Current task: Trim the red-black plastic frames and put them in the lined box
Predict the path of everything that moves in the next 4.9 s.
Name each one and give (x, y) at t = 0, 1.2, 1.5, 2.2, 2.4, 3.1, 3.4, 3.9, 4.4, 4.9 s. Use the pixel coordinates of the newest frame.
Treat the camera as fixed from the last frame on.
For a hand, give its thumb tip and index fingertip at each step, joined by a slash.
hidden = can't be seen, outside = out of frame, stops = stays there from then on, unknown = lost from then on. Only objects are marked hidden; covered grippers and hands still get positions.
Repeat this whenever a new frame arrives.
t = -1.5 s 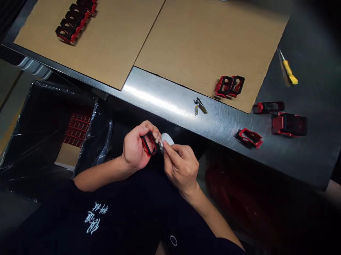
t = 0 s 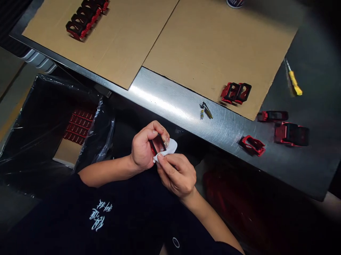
red-black plastic frame: (157, 145) (156, 148) (152, 147) (152, 142) (145, 135) (177, 150) (174, 153) (174, 155) (170, 154) (168, 155)
white cloth glove: (169, 148) (172, 150) (169, 139) hidden hidden hidden hidden hidden hidden hidden
left hand: (157, 132)/(159, 134) (156, 133)/(158, 138) (151, 132)/(154, 134) (155, 127)/(155, 131) (146, 116)/(146, 118) (167, 148)/(173, 145) (168, 159)/(174, 151) (168, 168)/(172, 162) (167, 168)/(170, 163) (164, 166)/(166, 163)
right hand: (161, 162)/(158, 156) (160, 162)/(158, 157) (172, 153)/(170, 145) unknown

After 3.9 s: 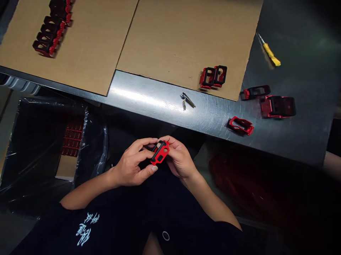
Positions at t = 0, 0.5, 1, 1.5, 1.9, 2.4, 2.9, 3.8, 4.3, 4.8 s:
red-black plastic frame: (160, 152) (157, 152) (155, 153) (156, 154) (156, 155) (155, 152) (152, 152) (154, 157) (153, 163) (152, 165)
left hand: (156, 167)/(160, 159) (157, 167)/(159, 161) (154, 166)/(155, 162) (153, 165)/(153, 161) (152, 167)/(154, 162) (148, 165)/(153, 150) (156, 169)/(150, 152) (154, 170)/(151, 154) (153, 172)/(155, 156) (152, 174)/(153, 153)
right hand: (158, 145)/(158, 143) (160, 143)/(158, 139) (163, 147)/(159, 147) (162, 151)/(159, 149) (159, 152)/(158, 152) (158, 162)/(156, 163) (153, 163)/(149, 166) (151, 165)/(157, 158) (154, 171)/(152, 165) (151, 174)/(152, 171)

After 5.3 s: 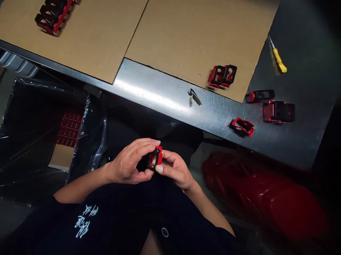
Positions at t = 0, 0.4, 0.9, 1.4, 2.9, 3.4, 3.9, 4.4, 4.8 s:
red-black plastic frame: (155, 158) (154, 157) (155, 157) (156, 158) (172, 180) (159, 159) (157, 155) (155, 151) (137, 137)
left hand: (154, 168)/(159, 145) (153, 167)/(158, 145) (154, 166)/(159, 144) (156, 171)/(157, 143) (170, 198)/(176, 155) (157, 172)/(162, 139) (154, 168)/(141, 134) (156, 161)/(161, 133) (133, 149)/(145, 121)
right hand: (155, 167)/(154, 165) (154, 165)/(153, 165) (162, 152)/(155, 164) (164, 149)/(161, 154) (177, 199)/(166, 195) (160, 173)/(156, 164) (163, 153)/(160, 157) (158, 147)/(157, 152) (187, 104)/(203, 94)

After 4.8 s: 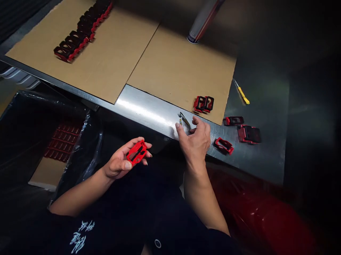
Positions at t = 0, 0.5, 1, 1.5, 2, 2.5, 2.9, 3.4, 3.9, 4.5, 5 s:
red-black plastic frame: (136, 153) (137, 159) (150, 174) (151, 174) (151, 174) (150, 172) (151, 171) (141, 166) (142, 167) (147, 169) (146, 164)
metal nail clipper: (184, 120) (187, 124) (158, 182) (160, 182) (159, 181) (159, 183) (160, 184) (174, 124) (170, 113) stops
left hand: (132, 164)/(144, 139) (132, 178)/(142, 142) (150, 195)/(157, 155) (151, 193)/(158, 154) (151, 195)/(160, 155) (152, 196)/(158, 154) (151, 196)/(157, 153) (145, 189)/(145, 152) (144, 187)/(140, 153) (148, 189)/(145, 153) (147, 185)/(145, 151)
right hand: (179, 125)/(191, 118) (186, 125)/(190, 123) (157, 192)/(156, 189) (157, 189)/(156, 188) (157, 189)/(156, 188) (156, 190)/(154, 187) (156, 188)/(153, 187) (170, 127)/(178, 122) (167, 147)/(163, 145) (149, 175)/(144, 171) (147, 174)/(149, 167)

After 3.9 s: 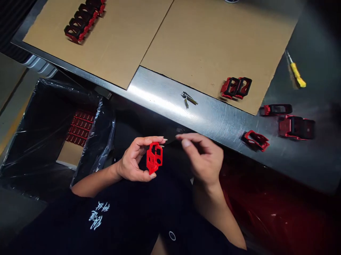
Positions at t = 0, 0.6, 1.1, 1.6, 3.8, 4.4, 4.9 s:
red-black plastic frame: (155, 157) (160, 160) (159, 155) (148, 154) hidden hidden hidden
red-black plastic frame: (288, 127) (288, 127) (288, 127) (288, 127) (288, 127) (180, 141) (157, 156)
red-black plastic frame: (305, 129) (305, 129) (305, 129) (305, 129) (305, 129) (191, 146) (167, 159)
left hand: (156, 178)/(153, 143) (160, 180)/(158, 143) (159, 176)/(158, 140) (144, 159)/(141, 146) unknown
right hand: (184, 138)/(179, 135) (163, 166)/(157, 162) (160, 165)/(162, 158) (150, 161)/(150, 152) (293, 128)/(327, 123) (183, 150)/(214, 135) (160, 175)/(172, 140)

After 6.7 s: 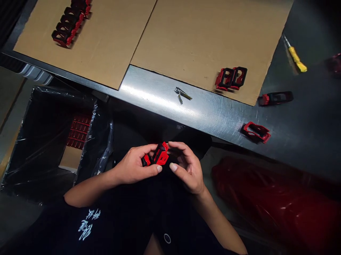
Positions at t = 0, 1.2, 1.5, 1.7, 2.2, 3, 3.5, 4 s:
red-black plastic frame: (147, 160) (144, 156) (143, 155) (140, 155) (144, 161) (144, 161) (145, 163) (147, 164)
red-black plastic frame: (161, 154) (162, 159) (161, 156) (160, 156) (158, 156) (157, 156) (158, 160) (160, 161)
left hand: (161, 167)/(165, 149) (150, 156)/(161, 149) (150, 156)/(157, 140) (152, 161)/(155, 138) (156, 168)/(157, 139) (157, 171)/(157, 140) (156, 174)/(160, 143) (156, 173)/(162, 144)
right hand: (170, 164)/(169, 144) (163, 171)/(161, 169) (159, 171)/(160, 172) (158, 170)/(158, 172) (155, 167)/(151, 169) (154, 169)/(154, 172) (165, 161)/(158, 157) (167, 160)/(161, 157)

